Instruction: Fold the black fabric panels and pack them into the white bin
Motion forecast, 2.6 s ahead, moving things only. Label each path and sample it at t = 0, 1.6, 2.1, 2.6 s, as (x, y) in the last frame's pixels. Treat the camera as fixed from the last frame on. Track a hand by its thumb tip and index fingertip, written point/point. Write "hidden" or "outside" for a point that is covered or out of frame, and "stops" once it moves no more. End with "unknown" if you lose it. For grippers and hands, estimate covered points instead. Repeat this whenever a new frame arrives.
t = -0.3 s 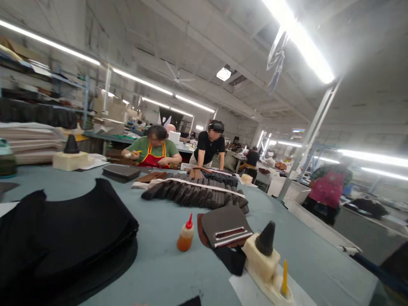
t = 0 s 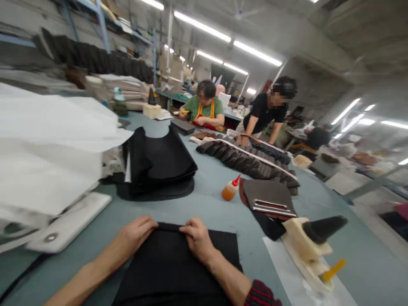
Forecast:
stack of black rectangular fabric panels: (178, 270) (219, 239) (226, 244) (199, 266)
right hand: (186, 232)/(178, 234) (228, 242)/(224, 240) (193, 239)/(190, 235) (234, 240)/(227, 240)

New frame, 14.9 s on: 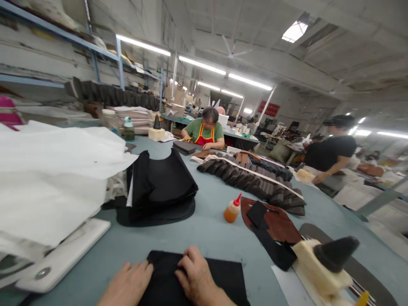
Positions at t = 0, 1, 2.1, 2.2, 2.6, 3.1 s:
stack of black rectangular fabric panels: (182, 287) outside outside outside outside outside
left hand: (133, 279)/(152, 267) (155, 250)/(160, 245) (145, 282)/(158, 258) (143, 282)/(156, 258) (148, 279)/(165, 256) (172, 279)/(188, 260)
right hand: (180, 272)/(178, 268) (177, 258)/(174, 253) (215, 266)/(206, 267) (236, 266)/(229, 266) (186, 261)/(179, 261) (239, 270)/(231, 268)

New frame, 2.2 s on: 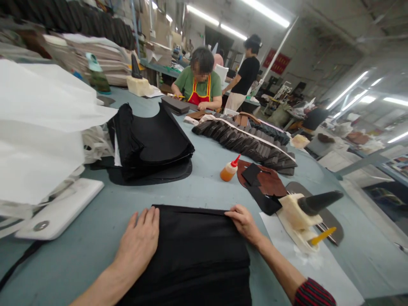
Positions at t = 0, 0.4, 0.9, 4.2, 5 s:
stack of black rectangular fabric panels: (190, 258) (187, 256) (195, 247) hidden (175, 250)
left hand: (148, 227)/(158, 210) (152, 225)/(166, 208) (175, 224)/(189, 211) unknown
right hand: (231, 214)/(225, 214) (186, 212)/(180, 211) (233, 216)/(227, 215) unknown

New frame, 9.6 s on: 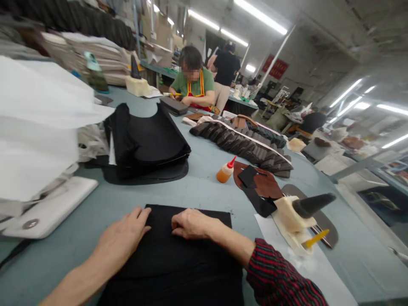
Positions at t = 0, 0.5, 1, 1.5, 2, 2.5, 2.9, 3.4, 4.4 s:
stack of black rectangular fabric panels: (178, 259) (169, 256) (170, 255) (170, 255) (170, 255) (172, 253) (171, 259) (172, 258) (184, 256)
left hand: (146, 224)/(149, 224) (139, 222)/(146, 224) (140, 222)/(147, 222) (144, 222)/(149, 225) (155, 229)/(163, 215) (151, 205)/(155, 199) (142, 212)/(149, 208) (135, 216)/(146, 209) (152, 224)/(165, 211)
right hand: (175, 233)/(174, 231) (171, 221)/(168, 216) (168, 224)/(168, 221) (168, 224)/(168, 220) (169, 225)/(174, 210) (174, 213)/(171, 206) (179, 209)/(170, 211) (172, 216)/(160, 208) (191, 213)/(186, 214)

